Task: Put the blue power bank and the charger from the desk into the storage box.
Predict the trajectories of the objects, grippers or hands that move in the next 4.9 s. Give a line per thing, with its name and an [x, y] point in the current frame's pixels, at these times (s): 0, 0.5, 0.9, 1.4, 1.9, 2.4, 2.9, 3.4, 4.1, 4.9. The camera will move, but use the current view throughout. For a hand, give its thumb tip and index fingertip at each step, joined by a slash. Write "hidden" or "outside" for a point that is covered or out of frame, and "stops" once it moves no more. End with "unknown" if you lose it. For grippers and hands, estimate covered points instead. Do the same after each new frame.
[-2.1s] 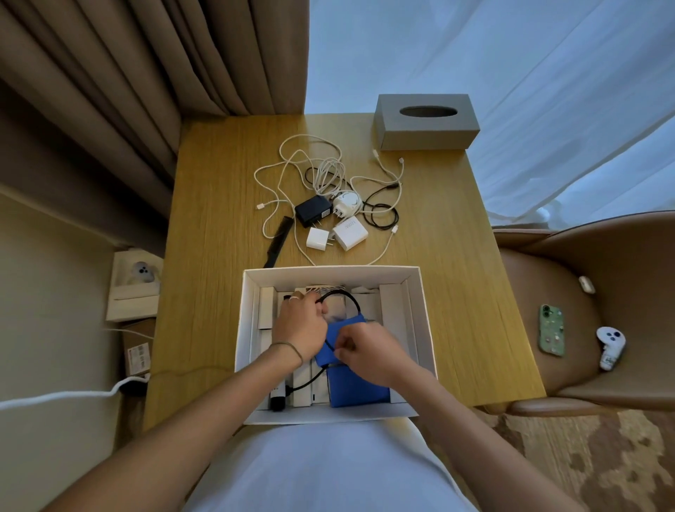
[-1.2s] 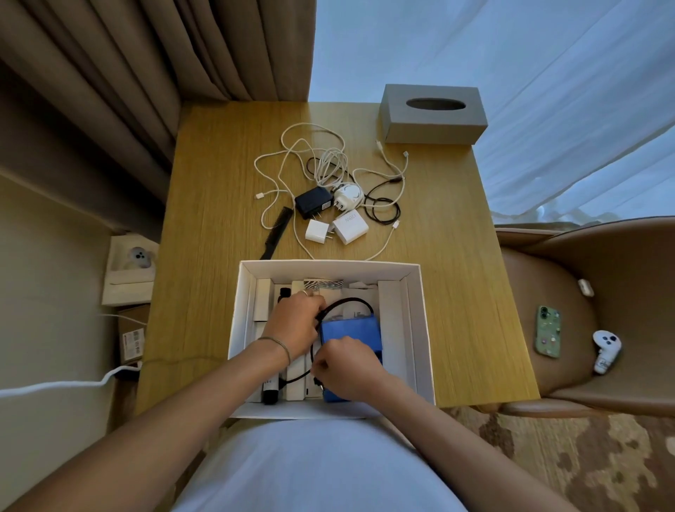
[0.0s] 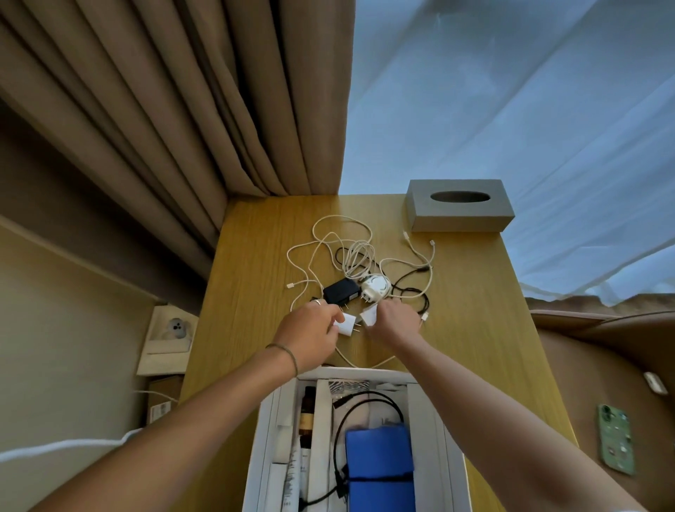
large white charger: [371, 315] [388, 321] [386, 344] [380, 405] [389, 388] [387, 396] stops
small white charger: [345, 324] [345, 324] [347, 327] [350, 295] [348, 393] [359, 410] [357, 415] stops
black comb: [297, 352] [297, 352] [297, 352] [297, 352] [297, 352] [297, 352] [297, 352] [300, 327] [294, 321] [247, 347]
small brown bottle: hidden [318, 364] [318, 364] [318, 364] [318, 364] [318, 364] [318, 364] [318, 364] [312, 361] [296, 339]
left hand: [334, 321]/[343, 316] [331, 324]/[347, 312] [341, 325]/[351, 312] [356, 309]/[351, 281] [355, 410]/[354, 373] [366, 432]/[365, 397] [362, 377]/[365, 370] [316, 331]/[302, 329] [300, 325]/[301, 320] [251, 334]/[250, 347]
right hand: [365, 325]/[381, 318] [377, 324]/[400, 332] [379, 354]/[400, 355] [373, 411]/[398, 432] [375, 391]/[399, 394] [396, 403]/[400, 404] [391, 356]/[388, 359] [362, 294]/[356, 298] [326, 355]/[325, 352] [298, 335]/[303, 328]

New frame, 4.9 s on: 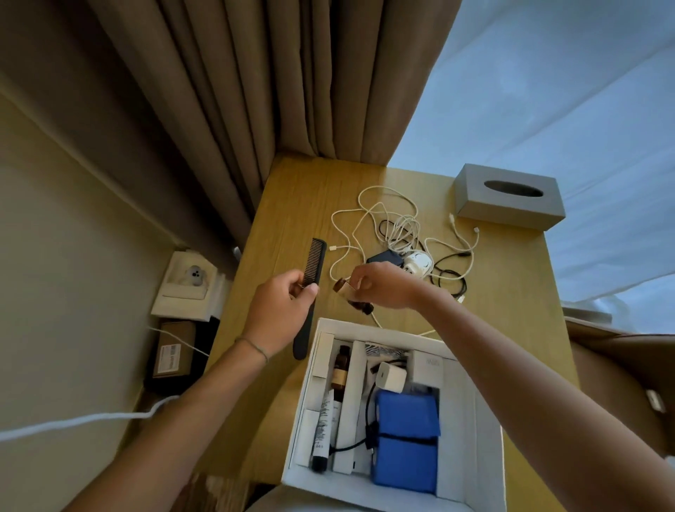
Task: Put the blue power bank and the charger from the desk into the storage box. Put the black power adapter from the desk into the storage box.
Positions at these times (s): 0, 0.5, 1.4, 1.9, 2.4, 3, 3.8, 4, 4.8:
black comb: [309, 296] [302, 344] [349, 408] [339, 451] [347, 396] stops
small brown bottle: [353, 297] [347, 376] [386, 381] hidden hidden hidden hidden hidden hidden
black power adapter with cord: [385, 260] [385, 260] [385, 260] [385, 260] [388, 263] [385, 270] [333, 270] [355, 239] [403, 243]
left hand: [316, 283]/[312, 296] [307, 333]/[308, 331] [354, 397]/[352, 404] [385, 371]/[371, 388] [393, 268]/[386, 257] [410, 264]/[396, 260] [381, 205]/[407, 208] [364, 228]/[367, 173] [433, 219]/[434, 171]
right hand: [350, 295]/[353, 289] [344, 377]/[343, 363] [388, 377]/[375, 362] [422, 367]/[408, 359] [451, 292]/[441, 284] [459, 297]/[452, 288] [410, 266]/[403, 281] [398, 282]/[384, 292] [427, 251]/[416, 269]

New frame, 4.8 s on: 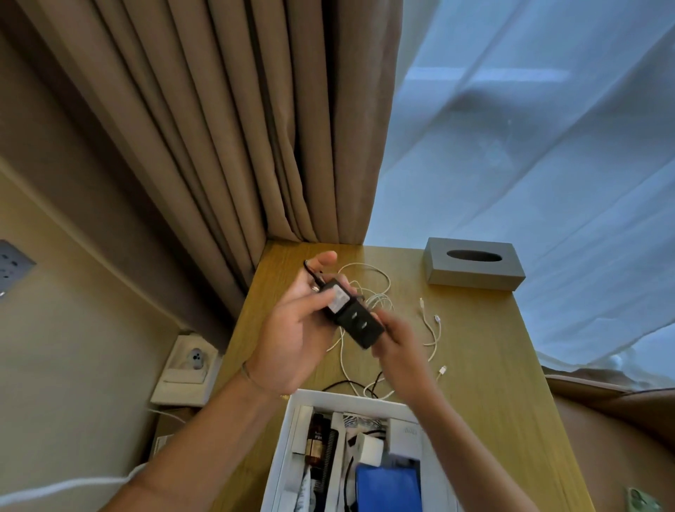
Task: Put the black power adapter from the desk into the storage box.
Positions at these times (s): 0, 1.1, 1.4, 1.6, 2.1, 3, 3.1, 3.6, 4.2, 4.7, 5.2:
black power adapter with cord: [351, 314] [329, 310] [328, 349] [340, 340] [313, 346] [357, 364] [361, 368] [383, 388] [326, 449] [334, 455] [334, 455]
left hand: [341, 294]/[342, 259] [327, 294]/[321, 264] [326, 332]/[330, 298] [334, 319]/[340, 279] [319, 331]/[320, 292] [332, 360]/[331, 347] [337, 369]/[337, 357] [321, 439]/[337, 424] [272, 444]/[288, 438] [315, 404]/[331, 407] [402, 370]/[412, 372]
right hand: [365, 318]/[356, 335] [313, 365]/[303, 382] [356, 325]/[356, 338] [355, 327]/[350, 340] [342, 342]/[334, 357] [346, 366]/[340, 366] [346, 372]/[347, 365] [366, 391]/[369, 377] [314, 453]/[341, 440] [334, 419]/[353, 404] [451, 372]/[449, 371]

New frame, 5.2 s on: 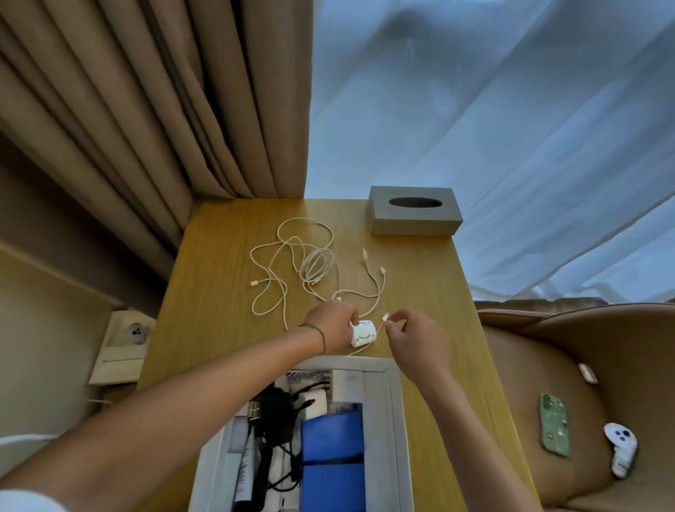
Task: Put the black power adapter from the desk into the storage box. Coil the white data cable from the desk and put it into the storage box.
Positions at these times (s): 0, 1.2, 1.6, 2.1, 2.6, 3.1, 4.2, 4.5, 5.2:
rounded white plug adapter: [362, 333] [364, 363] [365, 417] [370, 416] [361, 418] stops
white data cable: [316, 266] [327, 275] [324, 279] [335, 295] [329, 312] [252, 277] [245, 309] [225, 298] [206, 295]
left hand: [344, 323]/[356, 323] [388, 375]/[370, 338] [384, 427]/[369, 394] [385, 415]/[376, 400] [330, 310]/[325, 340] [232, 256]/[244, 241] [237, 308]/[240, 346] [199, 263]/[198, 297] [184, 263]/[216, 282]
right hand: [390, 319]/[390, 319] [382, 325]/[392, 337] [387, 332]/[391, 335] [387, 315]/[388, 314] [335, 320]/[345, 311] [269, 303]/[262, 325] [248, 300]/[256, 329] [250, 309]/[252, 336] [229, 350]/[236, 378]

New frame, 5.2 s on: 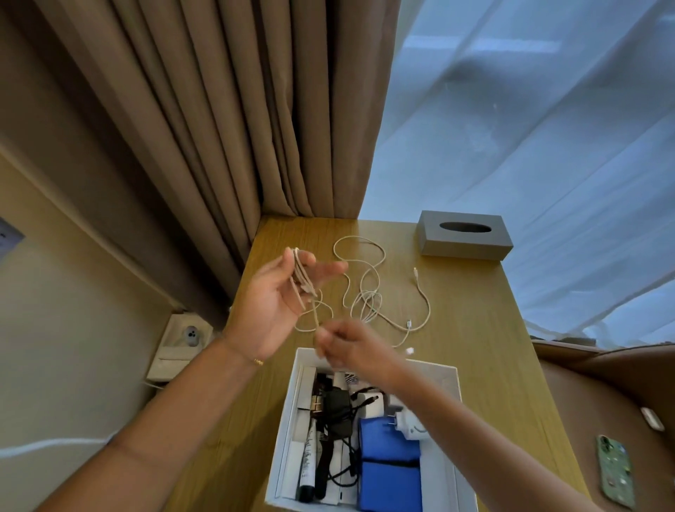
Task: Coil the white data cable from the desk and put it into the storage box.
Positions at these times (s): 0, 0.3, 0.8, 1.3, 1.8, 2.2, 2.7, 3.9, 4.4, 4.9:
white data cable: [305, 283] [322, 327] [309, 311] [333, 362] [331, 371] [335, 393] [373, 467] [410, 454] stops
white data cable: [346, 293] [346, 293] [346, 293] [346, 293] [346, 293] [346, 293] [346, 293] [346, 304] [355, 319] [353, 289]
left hand: [296, 253]/[323, 269] [325, 312]/[340, 346] [312, 290]/[332, 312] [342, 341]/[355, 366] [328, 340]/[333, 368] [329, 359]/[334, 386] [314, 385]/[316, 399] [350, 316]/[337, 331] [352, 330]/[362, 338] [344, 275]/[344, 299]
right hand: [317, 333]/[323, 356] [337, 297]/[343, 318] [324, 337]/[326, 351] [336, 330]/[336, 325] [335, 344]/[336, 351] [333, 371]/[335, 372] [365, 443]/[369, 450] [387, 322]/[378, 322] [395, 321]/[384, 320] [354, 297]/[353, 315]

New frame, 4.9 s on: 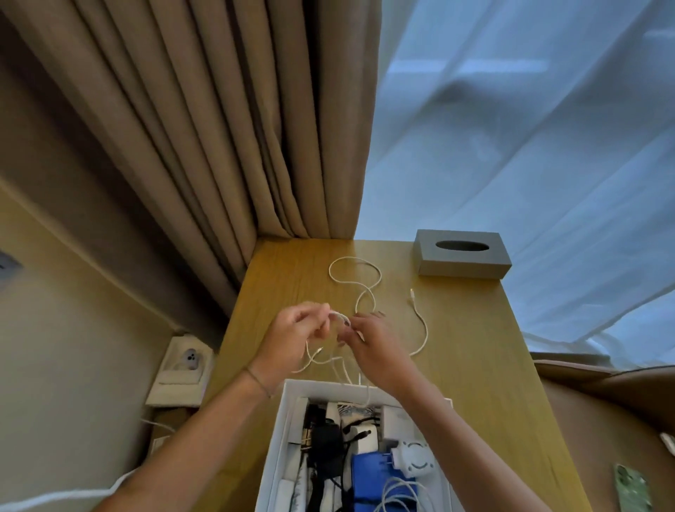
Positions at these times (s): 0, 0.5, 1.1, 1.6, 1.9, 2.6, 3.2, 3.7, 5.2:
white data cable: [337, 319] [295, 299] [300, 269] [310, 313] [330, 343] [320, 316] [284, 309] [319, 336] [275, 265]
left hand: [326, 305]/[326, 331] [260, 239]/[277, 254] [291, 216]/[313, 241] [321, 258]/[313, 289] [340, 397]/[335, 336] [321, 317]/[337, 329] [272, 266]/[287, 281] [326, 300]/[319, 322] [264, 217]/[285, 241]
right hand: [340, 326]/[339, 344] [316, 345]/[317, 366] [296, 313]/[288, 285] [311, 334]/[312, 361] [321, 357]/[328, 371] [345, 316]/[349, 339] [306, 346]/[303, 379] [369, 318]/[352, 345] [322, 330]/[310, 354]

